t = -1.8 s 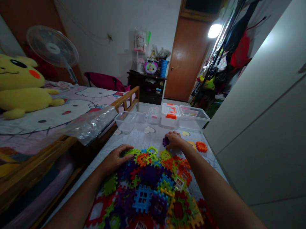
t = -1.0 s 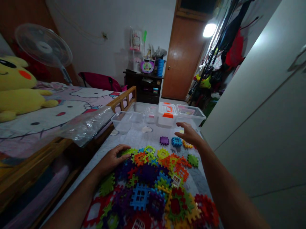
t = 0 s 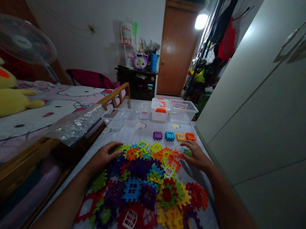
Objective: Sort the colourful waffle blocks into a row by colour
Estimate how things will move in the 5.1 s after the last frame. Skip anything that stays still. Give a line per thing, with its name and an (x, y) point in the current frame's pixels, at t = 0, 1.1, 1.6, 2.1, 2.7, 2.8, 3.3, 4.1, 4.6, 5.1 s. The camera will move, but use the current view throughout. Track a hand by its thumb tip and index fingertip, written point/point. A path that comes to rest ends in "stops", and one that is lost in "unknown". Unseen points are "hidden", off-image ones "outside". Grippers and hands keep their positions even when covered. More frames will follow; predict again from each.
orange square waffle block: (175, 155) (172, 155) (179, 154) (178, 156) (179, 154) (179, 153) (180, 152) (186, 149) (182, 151) (179, 151)
orange triangular waffle block: (175, 165) (175, 165) (175, 165) (175, 165) (175, 165) (175, 165) (176, 163) (179, 156) stops
right hand: (182, 154)/(179, 147) (177, 156)/(172, 151) (183, 154)/(184, 154) (180, 171)/(172, 159) (176, 155)/(174, 150) (175, 155)/(173, 147) (182, 170)/(176, 170) (189, 143)/(188, 144) (180, 156)/(179, 145) (175, 154)/(175, 143)

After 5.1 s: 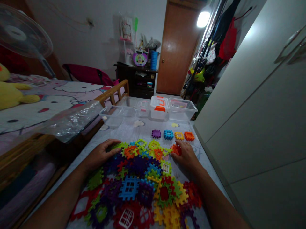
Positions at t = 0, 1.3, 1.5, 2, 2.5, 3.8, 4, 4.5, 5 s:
orange square waffle block: (177, 149) (181, 151) (181, 151) (182, 150) (190, 133) stops
orange frame waffle block: (194, 193) (194, 193) (194, 193) (194, 193) (194, 193) (191, 193) (193, 190) (198, 182) (194, 176)
dark purple frame waffle block: (189, 221) (189, 221) (189, 221) hidden hidden (189, 227) outside (190, 213) (191, 198)
yellow waffle block: (168, 216) (168, 216) (168, 216) (168, 216) (168, 216) (168, 216) (168, 216) (168, 195) (171, 189)
right hand: (173, 153)/(174, 142) (178, 154)/(179, 141) (177, 153)/(180, 141) (182, 152)/(182, 139) (191, 138)/(188, 125) outside/(181, 177) outside/(174, 188) (169, 198)/(169, 171) outside/(116, 214)

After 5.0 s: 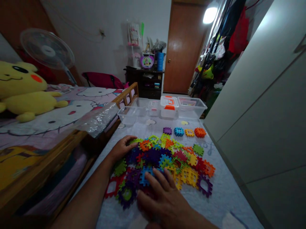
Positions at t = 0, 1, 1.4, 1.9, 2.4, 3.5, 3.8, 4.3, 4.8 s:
left hand: (138, 143)/(137, 139) (137, 143)/(138, 139) (133, 138)/(136, 138) (134, 142)/(135, 138) (133, 141)/(134, 136) (133, 150)/(135, 139) (134, 150)/(135, 139) (134, 150)/(136, 141) (140, 144)/(143, 132)
right hand: (148, 227)/(140, 193) (168, 138)/(167, 135) (164, 140)/(161, 138) (163, 156)/(160, 156) (161, 155)/(160, 155) (162, 148)/(161, 146) (166, 145)/(168, 146) (166, 146)/(164, 144) (170, 145)/(167, 142)

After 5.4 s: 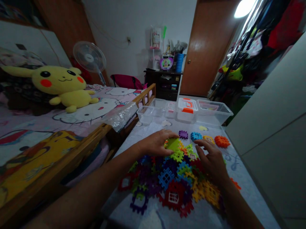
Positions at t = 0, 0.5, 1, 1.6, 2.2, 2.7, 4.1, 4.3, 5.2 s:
solid lime green waffle block: (173, 144) (180, 154) (177, 147) (174, 131) stops
left hand: (172, 153)/(181, 140) (176, 162)/(185, 157) (175, 152)/(181, 142) (173, 136)/(176, 131) (172, 136)/(176, 129) (168, 143)/(169, 142) (165, 157)/(165, 154) (165, 155)/(165, 153) (155, 150)/(162, 140)
right hand: (198, 146)/(194, 143) (199, 154)/(196, 151) (204, 153)/(201, 150) stops

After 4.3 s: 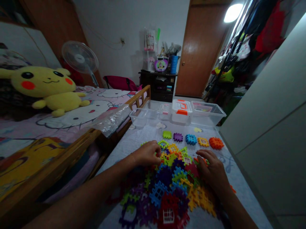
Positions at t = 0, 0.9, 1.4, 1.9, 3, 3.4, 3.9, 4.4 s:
lime green frame waffle block: hidden (151, 146) (154, 137) (165, 143) (165, 142) (169, 132) stops
left hand: (158, 160)/(158, 158) (148, 155)/(156, 144) (151, 145)/(160, 134) (158, 146)/(170, 142) (159, 146)/(166, 142) (166, 137)/(169, 131) (165, 139)/(168, 134) (164, 137)/(169, 124)

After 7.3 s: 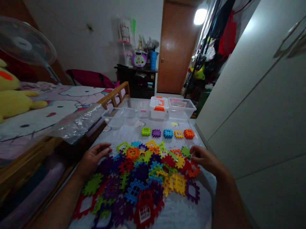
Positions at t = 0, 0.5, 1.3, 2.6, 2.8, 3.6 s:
orange frame waffle block: (192, 169) (192, 169) (179, 156) (173, 156) stops
orange window waffle block: (133, 153) (133, 153) (133, 153) (133, 153) (130, 153) (154, 156)
right hand: (191, 159)/(191, 156) (195, 150)/(193, 148) (180, 161)/(177, 150) (144, 156)/(142, 152) (132, 159)/(132, 155) (151, 163)/(148, 156)

